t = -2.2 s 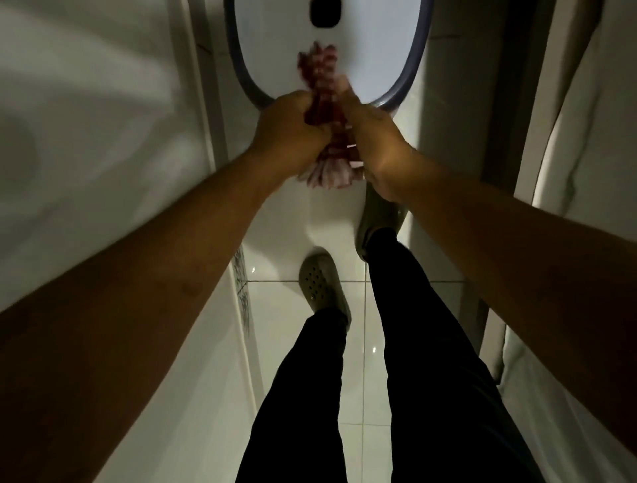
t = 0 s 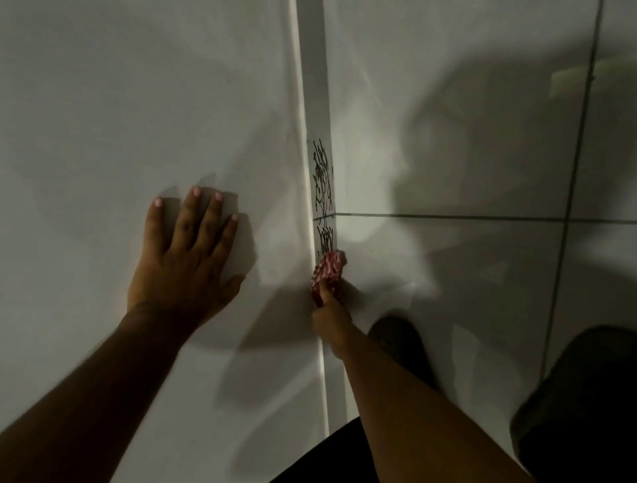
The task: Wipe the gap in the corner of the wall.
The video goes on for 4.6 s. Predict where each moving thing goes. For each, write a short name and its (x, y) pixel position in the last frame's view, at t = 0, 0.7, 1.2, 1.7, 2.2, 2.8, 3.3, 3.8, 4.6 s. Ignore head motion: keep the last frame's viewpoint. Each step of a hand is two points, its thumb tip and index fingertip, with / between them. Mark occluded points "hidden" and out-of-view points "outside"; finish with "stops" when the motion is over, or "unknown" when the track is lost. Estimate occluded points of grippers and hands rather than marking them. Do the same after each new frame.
red and white checkered rag: (327, 274) (324, 207) (328, 212) (331, 220) (330, 208) (329, 186) (327, 160) (327, 163) (325, 209)
left hand: (236, 274)/(224, 214) (259, 257)/(248, 197) (267, 254)/(257, 192) (266, 239)/(252, 175) (267, 224)/(254, 156) (273, 221)/(257, 152) (269, 218)/(252, 154) (278, 219)/(259, 157) (270, 252)/(259, 194)
right hand: (324, 271)/(309, 283) (297, 245)/(317, 208) (306, 251)/(326, 212) (310, 254)/(322, 226) (305, 241)/(319, 213) (310, 218)/(322, 191) (304, 190)/(323, 163) (301, 193)/(321, 163) (296, 233)/(317, 212)

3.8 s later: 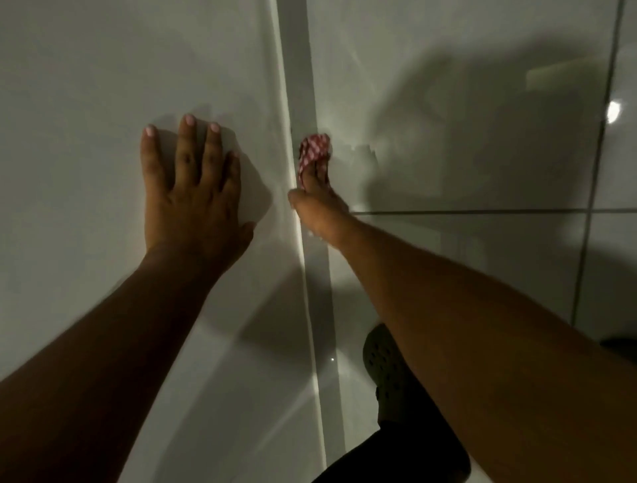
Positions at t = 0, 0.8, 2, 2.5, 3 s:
red and white checkered rag: (315, 157) (314, 209) (324, 264) (320, 224) (316, 179)
left hand: (260, 222)/(234, 149) (252, 262)/(236, 192) (252, 281)/(231, 213) unknown
right hand: (287, 192)/(307, 158) (282, 238)/(304, 213) (291, 291)/(314, 265) unknown

